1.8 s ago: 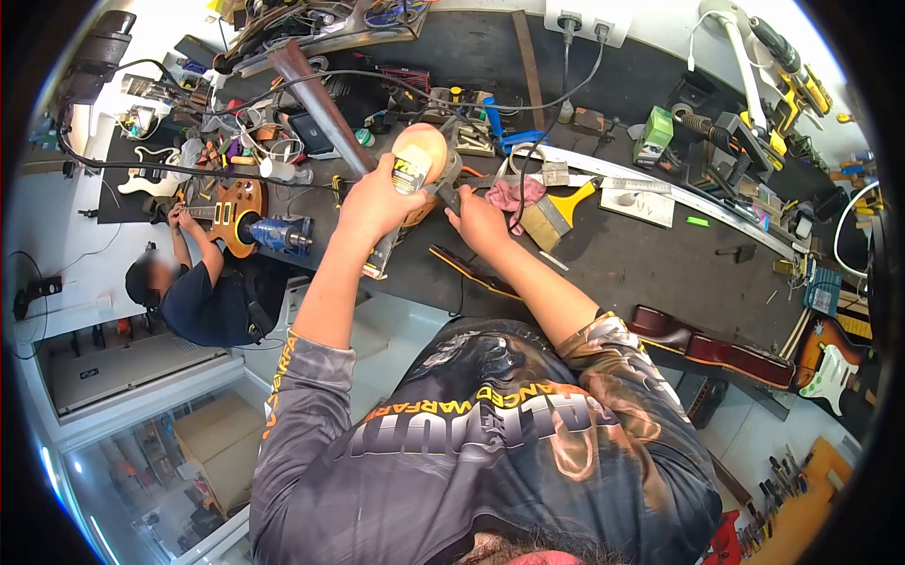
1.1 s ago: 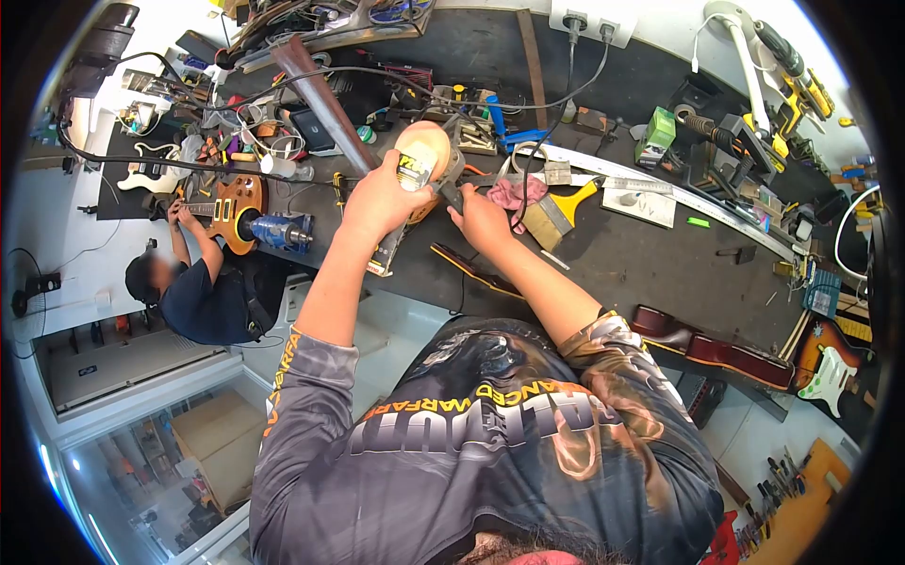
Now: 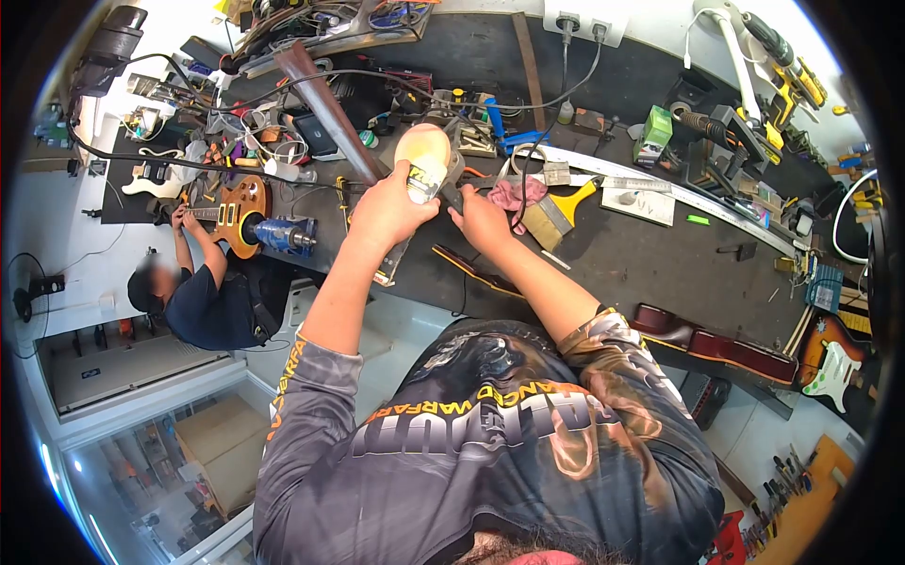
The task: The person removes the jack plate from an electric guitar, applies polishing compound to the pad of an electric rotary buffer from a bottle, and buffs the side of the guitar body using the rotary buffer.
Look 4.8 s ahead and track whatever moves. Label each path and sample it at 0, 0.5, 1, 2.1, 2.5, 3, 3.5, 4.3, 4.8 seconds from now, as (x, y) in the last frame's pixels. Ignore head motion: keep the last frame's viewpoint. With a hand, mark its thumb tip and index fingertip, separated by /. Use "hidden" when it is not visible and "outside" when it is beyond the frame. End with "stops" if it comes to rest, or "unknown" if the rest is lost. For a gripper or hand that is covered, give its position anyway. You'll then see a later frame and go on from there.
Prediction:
orange rotary buffer: (441, 175) (422, 190) (423, 190) (419, 190) (434, 184) (401, 190) (340, 276) (436, 425) (608, 457)
black and yellow polishing compound box: (404, 219) (381, 274) (400, 267) (675, 247) stops
left hand: (436, 206)/(406, 175) (378, 244)/(404, 227) (408, 249)/(403, 217) (400, 235)/(388, 202) (427, 218)/(408, 187) (397, 222)/(381, 190) (334, 323)/(338, 272) (387, 476)/(477, 460) (606, 507)/(626, 452)
right hand: (450, 212)/(465, 198) (448, 214)/(464, 193) (452, 251)/(460, 212) (671, 234)/(694, 234) (620, 264)/(648, 257) (477, 264)/(478, 227) (491, 326)/(478, 310) (448, 532)/(433, 479) (581, 549)/(578, 504)

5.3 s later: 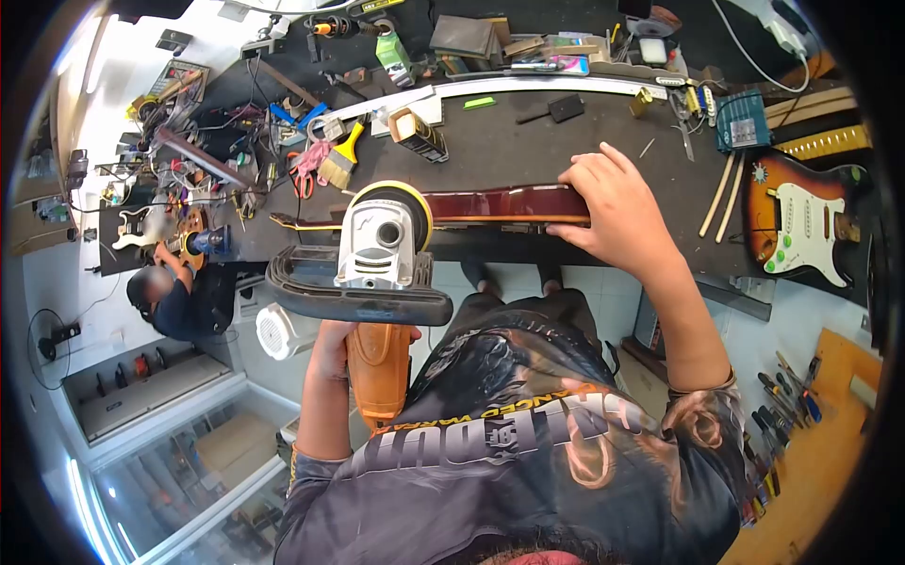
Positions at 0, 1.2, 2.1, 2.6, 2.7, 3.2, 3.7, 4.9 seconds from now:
orange rotary buffer: (379, 290) (413, 290) (427, 297) (430, 300) (429, 299) (433, 302) (384, 307) (433, 305)
dark red electric guitar: (467, 208) (470, 231) (480, 226) (486, 226) (489, 226) (482, 223) (459, 212) (485, 215)
left hand: (353, 312)/(394, 286) (393, 303)/(421, 286) (409, 314)/(433, 286) (411, 316)/(439, 285) (409, 315)/(438, 285) (420, 320)/(428, 288) (356, 315)/(401, 291) (418, 300)/(416, 277)
right hand: (558, 230)/(567, 180) (547, 246)/(547, 196) (546, 241)/(546, 192) (545, 244)/(546, 195) (545, 245)/(546, 196) (543, 242)/(545, 194) (545, 230)/(547, 182) (544, 226)/(546, 178)

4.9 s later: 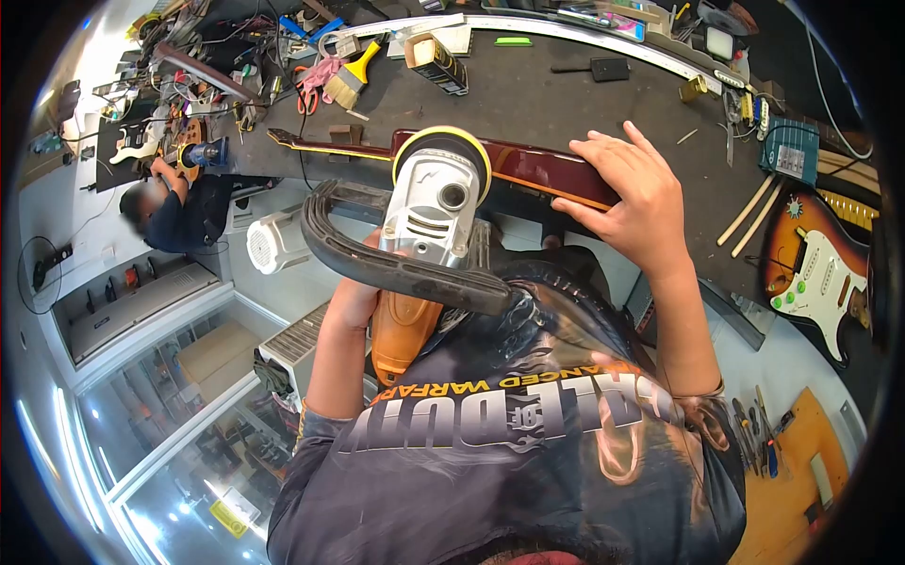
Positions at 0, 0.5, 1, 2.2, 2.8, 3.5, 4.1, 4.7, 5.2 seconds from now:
orange rotary buffer: (420, 257) (418, 252) (388, 239) (417, 235) (373, 245) (403, 249) (404, 244) (407, 242) (420, 243)
dark red electric guitar: (498, 162) (496, 166) (476, 161) (501, 176) (466, 161) (483, 159) (498, 158) (492, 163) (495, 166)
left hand: (404, 253)/(408, 222) (402, 250)/(416, 217) (367, 242)/(390, 219) (375, 232)/(425, 216) (358, 254)/(378, 220) (387, 250)/(392, 223) (366, 232)/(405, 220) (391, 248)/(399, 215) (398, 242)/(405, 211)
right hand: (561, 199)/(577, 146) (561, 204)/(578, 151) (561, 206)/(578, 155) (562, 217)/(577, 170) (562, 205)/(577, 154) stops

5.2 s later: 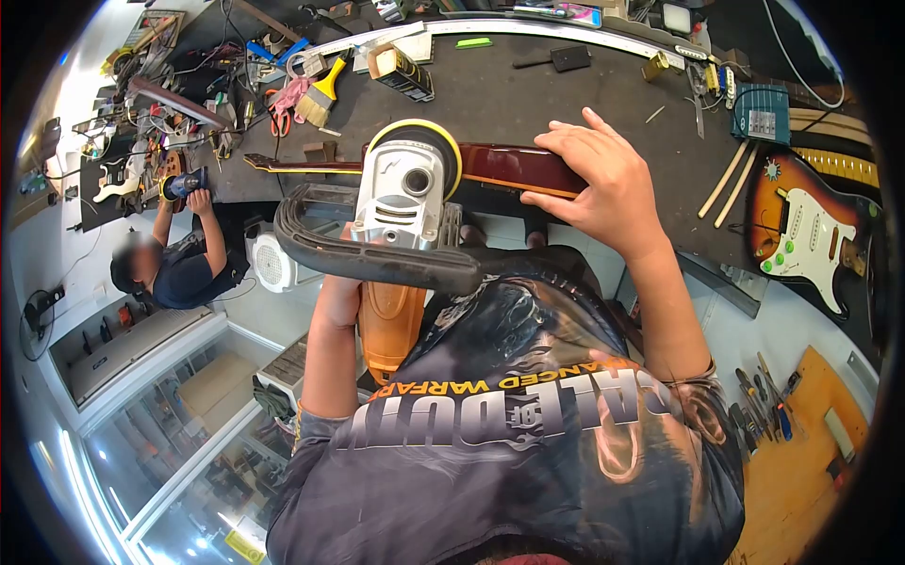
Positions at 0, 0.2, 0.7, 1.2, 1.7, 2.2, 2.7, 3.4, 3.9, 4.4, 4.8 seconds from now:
orange rotary buffer: (397, 246) (393, 246) (397, 251) (365, 257) (387, 252) (395, 246) (408, 253) (455, 274) (523, 287) (483, 275) (492, 274)
dark red electric guitar: (460, 161) (462, 162) (464, 162) (466, 162) (469, 154) (484, 162) (510, 174) (548, 184) (587, 180) (575, 176) (569, 173)
left hand: (375, 246)/(380, 217) (377, 250)/(383, 220) (377, 251)/(385, 223) (320, 250)/(381, 235) (366, 255)/(375, 226) (355, 237)/(398, 223) (343, 234)/(439, 226) (394, 267)/(474, 236) (501, 294)/(476, 236) (452, 289)/(456, 253) (412, 290)/(500, 245)

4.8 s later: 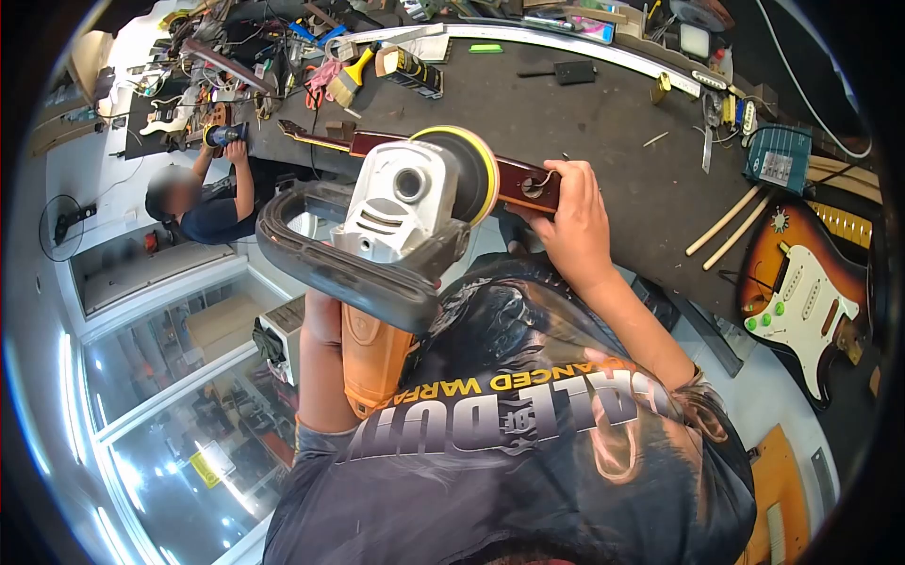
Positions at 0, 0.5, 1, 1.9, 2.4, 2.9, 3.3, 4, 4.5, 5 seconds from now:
orange rotary buffer: (387, 254) (327, 235) (333, 213) (353, 212) (364, 219) (386, 241) (413, 257) (354, 225) (367, 245) (413, 272)
dark red electric guitar: (505, 181) (469, 169) (457, 171) (471, 175) (487, 185) (504, 190) (521, 189) (466, 178) (486, 187) (510, 192)
left hand: (312, 252)/(411, 234) (274, 233)/(367, 222) (285, 205)/(368, 200) (305, 208)/(389, 203) (300, 220)/(406, 213) (329, 242)/(412, 223) (334, 265)/(422, 238) (307, 224)/(392, 212) (312, 248)/(409, 227) (359, 300)/(399, 262)
right hand: (518, 208)/(551, 163) (521, 210)/(553, 168) (519, 214)/(550, 169) (523, 219)/(549, 172) (520, 222)/(549, 176) (521, 221)/(548, 175) (530, 219)/(549, 171) (518, 217)/(549, 174) (520, 222)/(546, 179) (525, 225)/(545, 180)

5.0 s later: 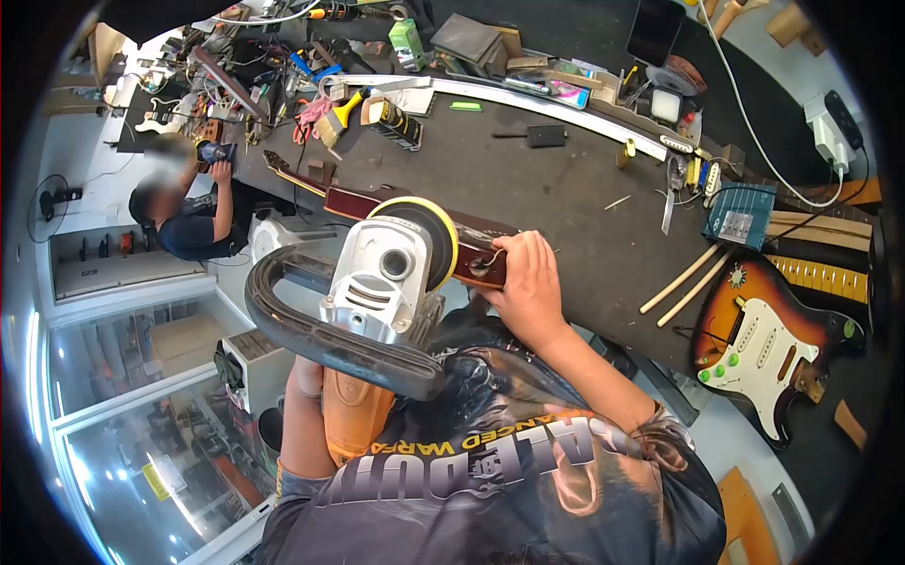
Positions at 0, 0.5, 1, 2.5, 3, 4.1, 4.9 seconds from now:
orange rotary buffer: (371, 318) (376, 328) (388, 325) (339, 287) (326, 275) (339, 276) (327, 263)
dark red electric guitar: (467, 251) (462, 245) (470, 245) (446, 237) (425, 217) (453, 224) (433, 222)
left hand: (319, 338)/(359, 307) (338, 353)/(362, 313) (346, 359)/(359, 313) (281, 290)/(370, 272) (278, 274)/(355, 262) (283, 273)/(369, 268) (268, 265)/(360, 245)
right hand: (478, 282)/(499, 242) (480, 276)/(502, 237) (479, 273)/(501, 232) stops

